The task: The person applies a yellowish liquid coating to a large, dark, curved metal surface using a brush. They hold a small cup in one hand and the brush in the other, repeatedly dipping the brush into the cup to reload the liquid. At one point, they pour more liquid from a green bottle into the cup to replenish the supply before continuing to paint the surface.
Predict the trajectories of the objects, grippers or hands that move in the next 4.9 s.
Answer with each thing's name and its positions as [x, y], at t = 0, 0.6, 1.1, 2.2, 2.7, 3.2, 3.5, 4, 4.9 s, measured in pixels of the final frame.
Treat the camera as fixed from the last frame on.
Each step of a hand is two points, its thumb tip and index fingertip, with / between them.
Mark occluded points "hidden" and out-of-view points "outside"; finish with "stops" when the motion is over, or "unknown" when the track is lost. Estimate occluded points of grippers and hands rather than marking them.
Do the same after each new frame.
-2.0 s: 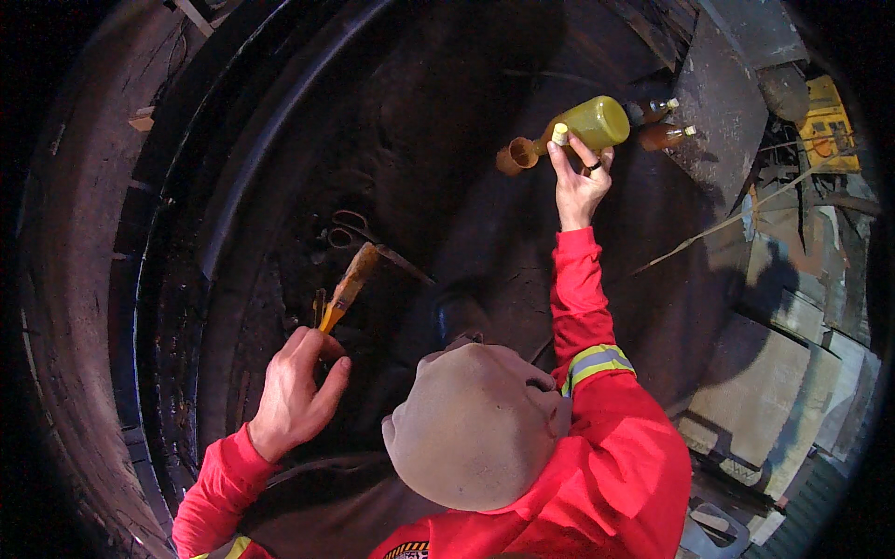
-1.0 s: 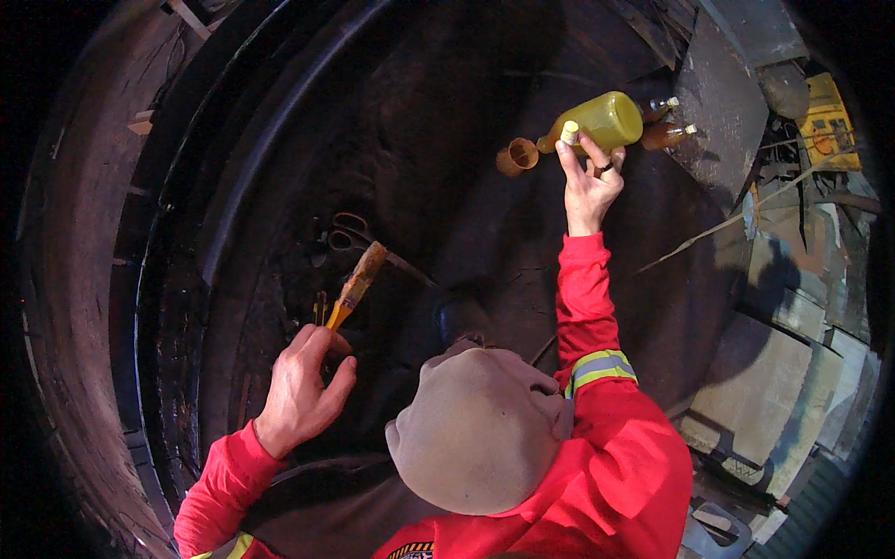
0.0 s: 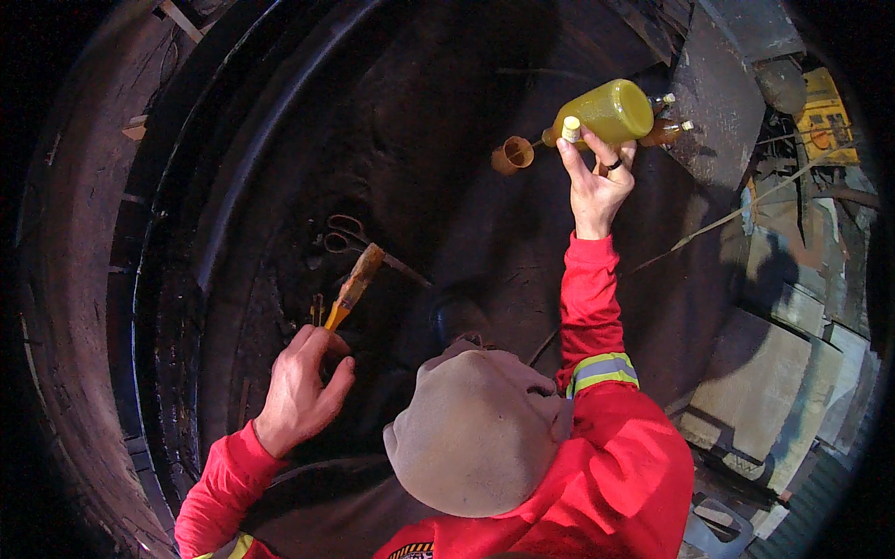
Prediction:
green bottle: [606, 116] [609, 114] [607, 116] [601, 118] [600, 118] [597, 118] [597, 118] [590, 120] [582, 122]

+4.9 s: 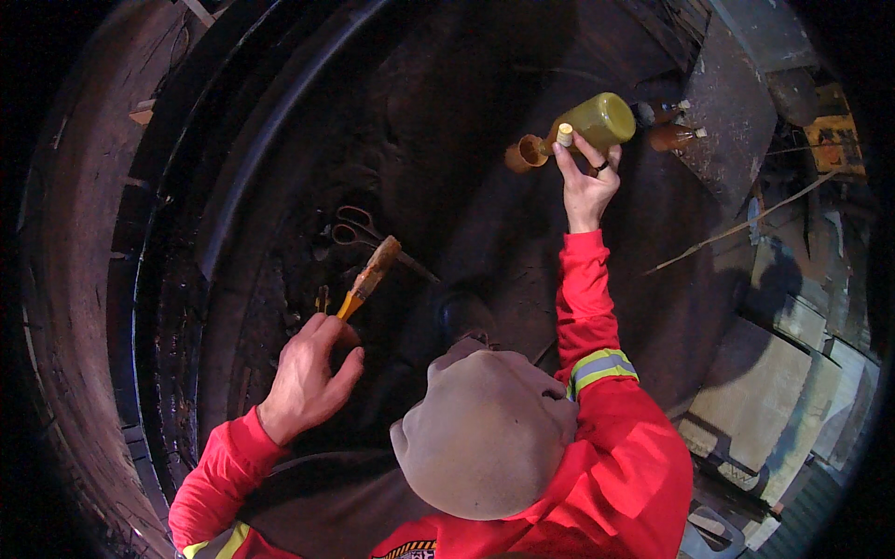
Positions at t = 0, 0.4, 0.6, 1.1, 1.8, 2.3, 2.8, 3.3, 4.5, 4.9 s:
green bottle: [593, 124] [593, 126] [594, 128] [600, 133] [603, 135] [608, 133] [611, 130] stops
small pale yellow bottle cap: [565, 134] [570, 133] [573, 133] [587, 133] [594, 133] [597, 133] [596, 131] [598, 131] stops
right hand: [552, 148]/[572, 133] [557, 146]/[574, 135] [562, 145]/[576, 135] [576, 142]/[589, 134] [584, 143]/[595, 134] [587, 144]/[599, 135] stops

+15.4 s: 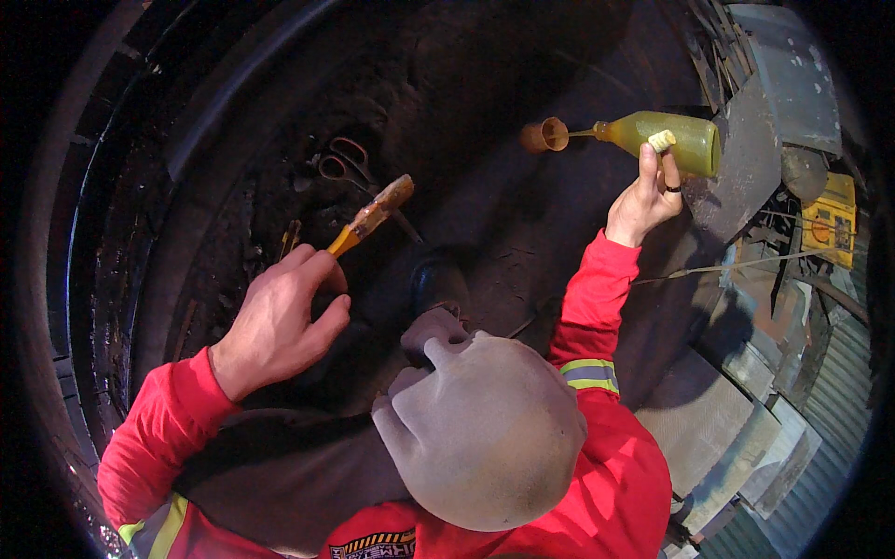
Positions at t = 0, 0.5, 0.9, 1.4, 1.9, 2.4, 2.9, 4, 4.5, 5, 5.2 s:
green bottle: [664, 140] [665, 141] [664, 140] [661, 139] [659, 138] [656, 139] [653, 136] [647, 133] stops
small pale yellow bottle cap: [661, 141] [662, 141] [658, 140] [657, 139] [654, 138] [650, 139] [648, 136] [641, 132] stops
right hand: [645, 147]/[659, 140] [645, 147]/[659, 139] [642, 147]/[656, 140] [640, 145]/[655, 138] [637, 144]/[651, 138] [636, 146]/[649, 138] [630, 144]/[645, 136] [626, 138]/[639, 131] [624, 138]/[637, 131] stops

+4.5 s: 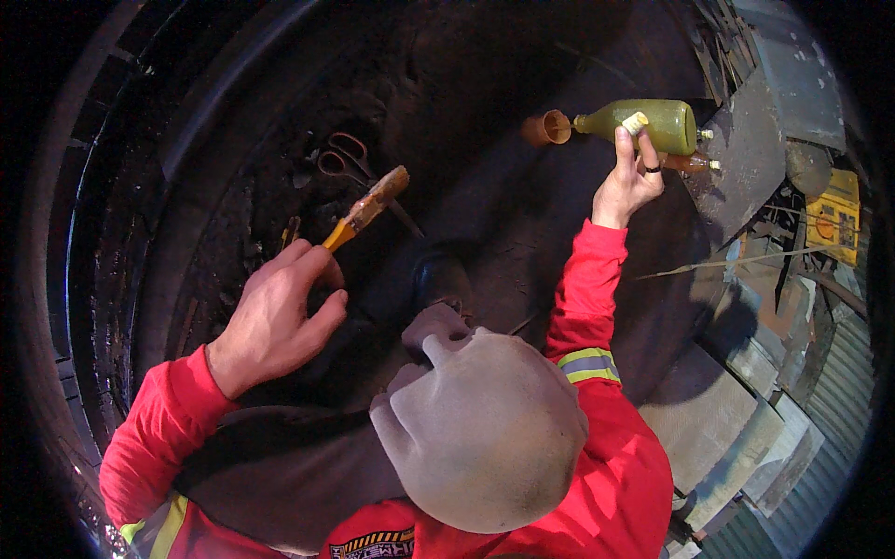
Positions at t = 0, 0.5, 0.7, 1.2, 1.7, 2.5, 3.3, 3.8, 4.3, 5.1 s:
green bottle: [642, 124] [641, 124] [639, 124] [627, 124] [627, 123] [623, 122] [626, 117] [644, 113] [678, 123] [713, 129]
small pale yellow bottle cap: [635, 123] [634, 123] [632, 122] [620, 121] [618, 120] [613, 120] [610, 113] [621, 111] [664, 122] [707, 137]
yellow-handled paintbrush: [359, 215] [361, 214] [360, 214] [341, 221] [344, 220] [356, 216] [367, 213] stops
left hand: [336, 297]/[329, 284] [338, 298]/[331, 284] [337, 298]/[330, 284] [319, 306]/[311, 291] [322, 306]/[314, 291] [334, 301]/[327, 287] stops
right hand: [621, 130]/[635, 123] [621, 130]/[632, 123] [615, 130]/[629, 123] [602, 129]/[617, 122] [599, 127]/[616, 120] [599, 125]/[614, 118] [600, 121]/[615, 114] [602, 122]/[623, 114] [640, 132]/[660, 124] [682, 145]/[702, 134]

